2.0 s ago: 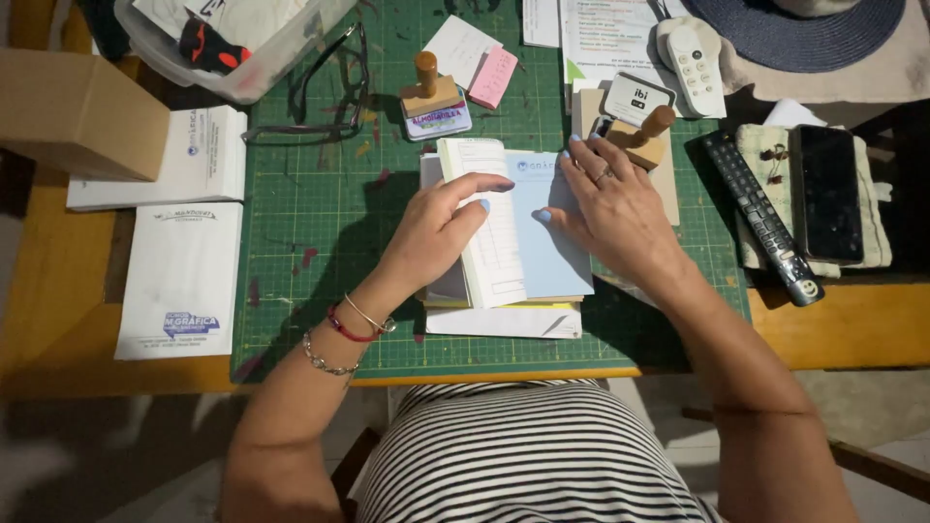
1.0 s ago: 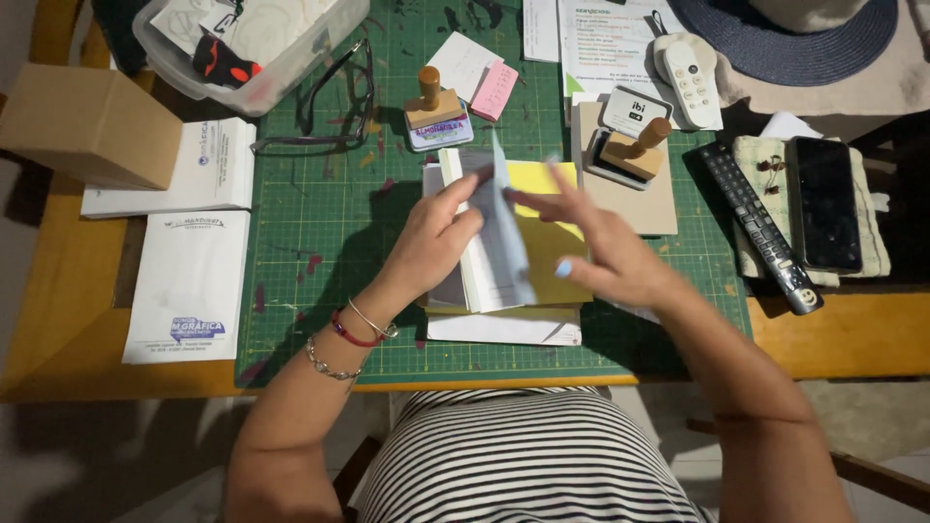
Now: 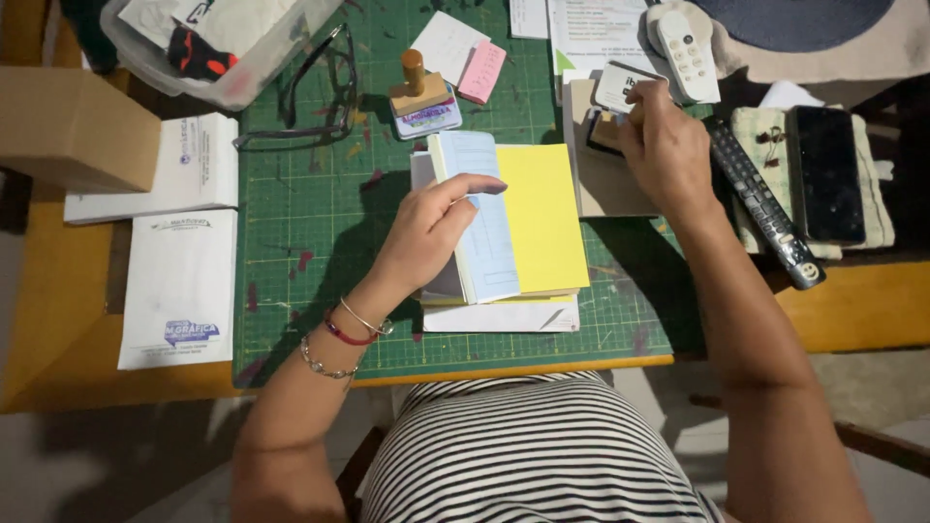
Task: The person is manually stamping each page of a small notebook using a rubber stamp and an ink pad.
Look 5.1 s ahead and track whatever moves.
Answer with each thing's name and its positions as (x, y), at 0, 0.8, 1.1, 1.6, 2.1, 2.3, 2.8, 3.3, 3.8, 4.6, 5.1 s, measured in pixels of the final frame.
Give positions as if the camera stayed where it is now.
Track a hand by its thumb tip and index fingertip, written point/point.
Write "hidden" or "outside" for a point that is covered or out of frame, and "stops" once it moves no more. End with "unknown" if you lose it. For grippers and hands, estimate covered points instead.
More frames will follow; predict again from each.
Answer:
wooden rubber stamp: (616, 128) (594, 128) (526, 155) (522, 158) (629, 124) (630, 125) (632, 127) (632, 127) (632, 127) (619, 126) (628, 122)
left hand: (469, 201)/(503, 188) (469, 205)/(494, 170) (463, 205)/(486, 163) (471, 200)/(495, 166) (473, 201)/(497, 171) (472, 202)/(497, 170) (474, 209)/(497, 174) (473, 207)/(497, 174) (492, 197)/(503, 204) (468, 204)/(499, 172) (470, 200)/(501, 174)
right hand: (632, 119)/(639, 98) (609, 119)/(620, 91) (538, 149)/(539, 122) (529, 149)/(532, 129) (619, 116)/(650, 74) (581, 153)/(596, 119) (535, 192)/(560, 144) (546, 196)/(532, 165) (519, 270)/(488, 219) (647, 113)/(647, 92) (647, 113)/(657, 90)

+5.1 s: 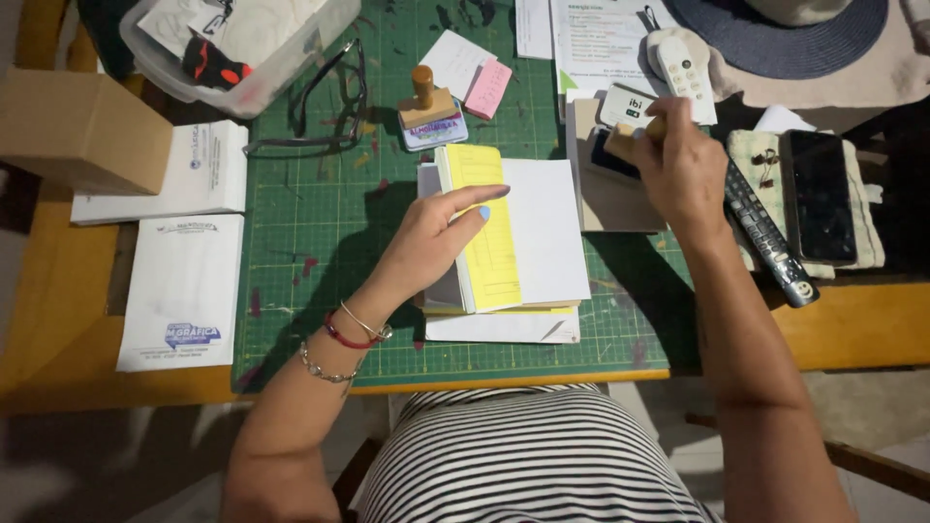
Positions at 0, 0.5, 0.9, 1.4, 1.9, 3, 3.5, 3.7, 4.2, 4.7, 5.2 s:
wooden rubber stamp: (631, 142) (628, 139) (627, 139) (630, 142) (628, 145) (558, 165) (532, 172) (532, 172) (611, 129) (643, 139) (643, 139)
right hand: (648, 134)/(658, 113) (643, 130)/(652, 108) (641, 128)/(650, 111) (606, 182)/(644, 104) (606, 179)/(639, 120) (564, 168)/(571, 138) (546, 162)/(542, 149) (548, 162)/(544, 148) (614, 117)/(638, 92) (581, 177)/(588, 137) (553, 199)/(572, 153)

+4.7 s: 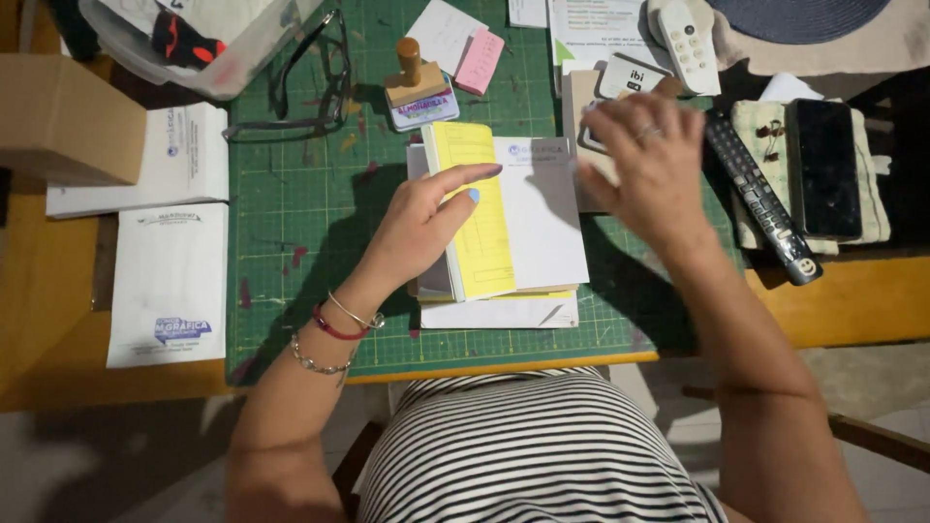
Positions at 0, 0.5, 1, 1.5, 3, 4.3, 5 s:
wooden rubber stamp: (650, 105) (650, 105) (650, 105) (650, 105) (633, 114) stops
left hand: (467, 194)/(499, 170) (466, 202)/(498, 170) (467, 201)/(500, 169) (463, 197)/(489, 172) (471, 206)/(504, 186) stops
right hand: (579, 153)/(586, 110) (550, 178)/(570, 127) (556, 179)/(549, 146) (577, 236)/(558, 132) (647, 112)/(663, 85) (607, 140)/(641, 86) (607, 155)/(645, 88)

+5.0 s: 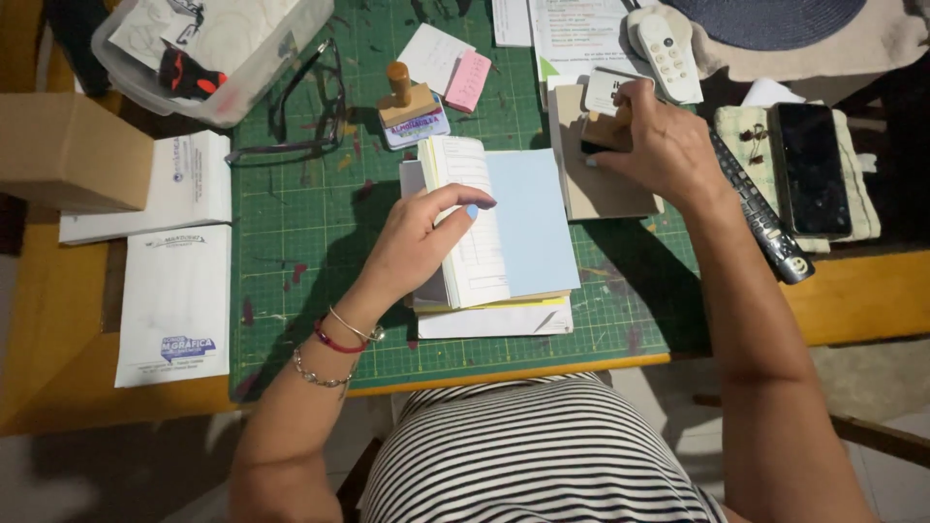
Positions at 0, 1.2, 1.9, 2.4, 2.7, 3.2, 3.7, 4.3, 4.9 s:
wooden rubber stamp: (612, 129) (621, 125) (620, 129) (617, 126) (529, 153) (505, 166) (546, 138) (619, 132) (619, 132)
left hand: (465, 212)/(494, 204) (467, 219)/(495, 205) (466, 218)/(494, 205) (463, 215)/(496, 206) (454, 215)/(489, 199) (447, 214)/(480, 182) (456, 213)/(489, 188) (456, 214)/(490, 192) (458, 216)/(483, 187)
right hand: (594, 164)/(626, 99) (601, 161)/(639, 103) (604, 159)/(639, 106) (630, 110)/(653, 90) (536, 147)/(545, 122) (512, 153)/(518, 141) (563, 116)/(570, 95) (594, 115)/(618, 81) (538, 203)/(539, 168)

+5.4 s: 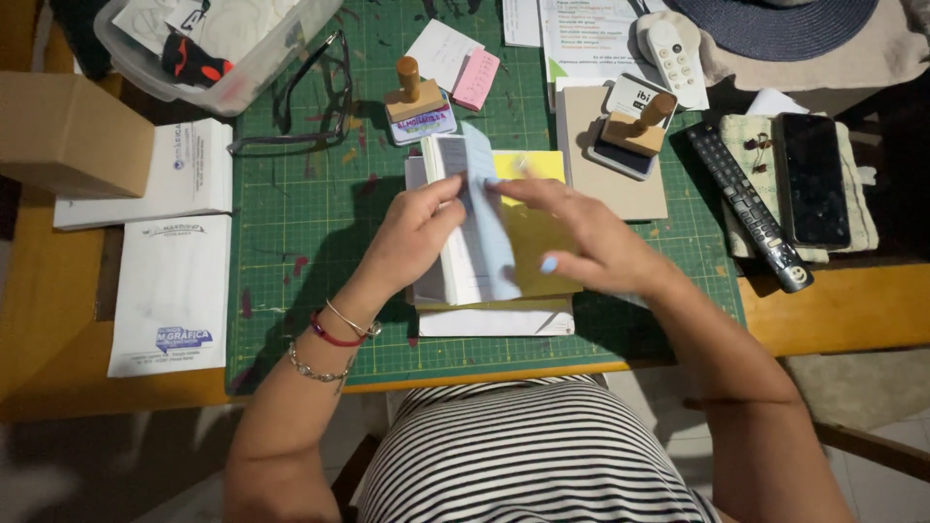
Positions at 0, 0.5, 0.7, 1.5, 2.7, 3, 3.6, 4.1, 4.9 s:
wooden rubber stamp: (636, 128) (636, 128) (620, 129) (623, 132) (514, 162) (518, 160) (627, 135) (642, 134) (642, 134)
left hand: (464, 206)/(481, 192) (466, 207)/(443, 118) (459, 209)/(484, 150) (461, 207)/(495, 179) (461, 209)/(494, 177) (461, 217)/(495, 188) stops
right hand: (537, 262)/(501, 178) (607, 127)/(628, 83) (633, 123)/(646, 88) (642, 122)/(655, 103) (525, 152)/(526, 139) (529, 157)/(536, 128) (638, 126)/(656, 104) (544, 194)/(562, 137) (547, 199)/(539, 162)

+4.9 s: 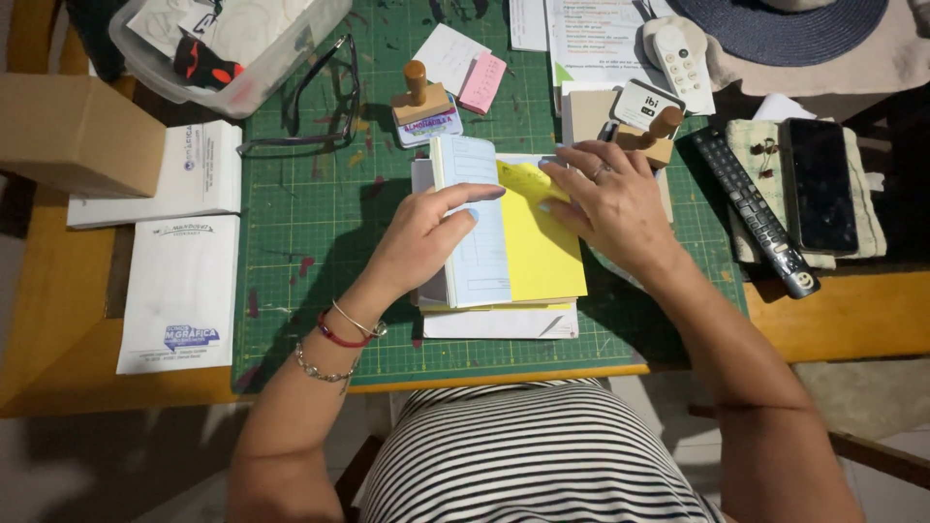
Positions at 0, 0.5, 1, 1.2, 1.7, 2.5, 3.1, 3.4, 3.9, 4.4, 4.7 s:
wooden rubber stamp: (650, 138) (650, 138) (650, 138) (650, 138) (631, 142) (616, 144) (623, 141) (591, 145) (523, 166) (521, 166) (609, 128)
left hand: (468, 222)/(500, 193) (467, 222)/(502, 192) (465, 219)/(487, 215) (486, 212)/(504, 201) (471, 208)/(471, 133) (477, 211)/(503, 200) (467, 211)/(501, 190) (465, 211)/(499, 183) (465, 210)/(499, 187) (464, 224)/(499, 193) (477, 215)/(503, 196)
right hand: (552, 202)/(545, 165) (553, 202)/(553, 157) (538, 263)/(495, 215) (518, 277)/(487, 227) (643, 135)/(656, 109) (634, 134)/(636, 116) (635, 127)/(640, 113) (603, 144)/(615, 106) (529, 160)/(531, 140) (529, 169)/(528, 135) (623, 113)/(638, 96)

